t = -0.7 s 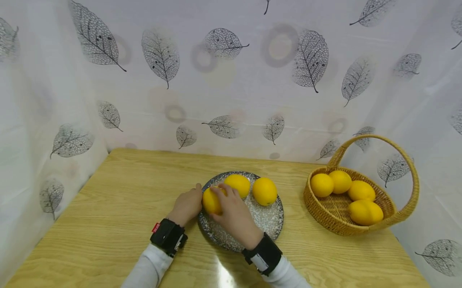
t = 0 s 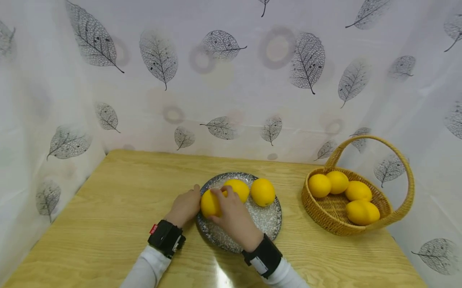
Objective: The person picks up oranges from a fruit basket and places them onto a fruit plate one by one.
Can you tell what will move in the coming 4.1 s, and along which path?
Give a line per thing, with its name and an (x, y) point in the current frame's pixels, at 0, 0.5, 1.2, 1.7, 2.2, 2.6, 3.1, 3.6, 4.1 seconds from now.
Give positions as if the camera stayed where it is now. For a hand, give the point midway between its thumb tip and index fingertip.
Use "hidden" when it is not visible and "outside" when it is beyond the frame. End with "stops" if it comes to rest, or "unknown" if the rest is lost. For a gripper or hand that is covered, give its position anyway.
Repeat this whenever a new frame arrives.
right hand: (210, 204) (210, 205) (210, 205) (209, 204) (209, 204) (212, 204) (217, 204) (230, 201) (258, 185)

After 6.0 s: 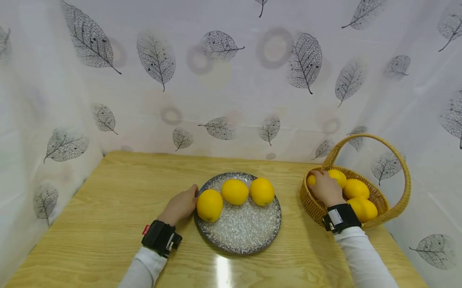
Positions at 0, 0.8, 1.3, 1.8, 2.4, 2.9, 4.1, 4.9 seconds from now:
yellow-orange citrus fruit: (318, 183) (318, 191) (319, 193) (319, 193) (319, 193) (322, 190) (300, 188) (264, 202)
right hand: (311, 179) (315, 185) (317, 186) (318, 185) (318, 186) (319, 183) (293, 183) (258, 199)

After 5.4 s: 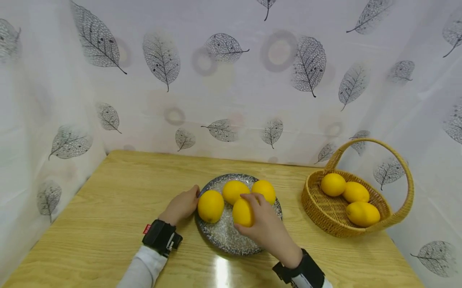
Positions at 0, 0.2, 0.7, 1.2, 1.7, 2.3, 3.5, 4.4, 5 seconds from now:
yellow-orange citrus fruit: (245, 212) (238, 217) stops
right hand: (238, 211) (230, 216) (225, 220) (227, 218) (228, 218) (230, 217) (234, 210) (255, 196) (282, 186)

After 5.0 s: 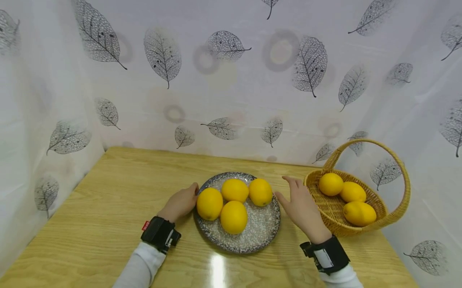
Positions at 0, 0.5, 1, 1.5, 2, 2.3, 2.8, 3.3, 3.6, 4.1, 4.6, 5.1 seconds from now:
yellow-orange citrus fruit: (359, 214) (359, 214) (359, 214) (361, 213) (362, 213) (357, 211) (352, 211) (347, 209) (342, 208) (338, 205) (334, 200) (331, 197)
right hand: (281, 185) (309, 184) (333, 193) (340, 198) (348, 201) (351, 201) (346, 202) (341, 202) (338, 200) (334, 197) (330, 194) (327, 192)

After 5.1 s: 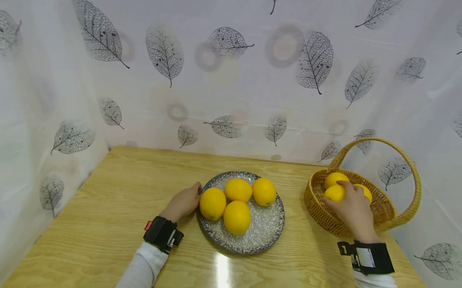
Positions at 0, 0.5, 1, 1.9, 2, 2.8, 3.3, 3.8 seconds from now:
yellow-orange citrus fruit: (337, 198) (332, 196) (320, 194) (293, 198) (289, 200) (268, 209) (262, 212) (261, 211)
right hand: (333, 192) (325, 190) (314, 189) (284, 195) (282, 196) (259, 207) (255, 212) (254, 212)

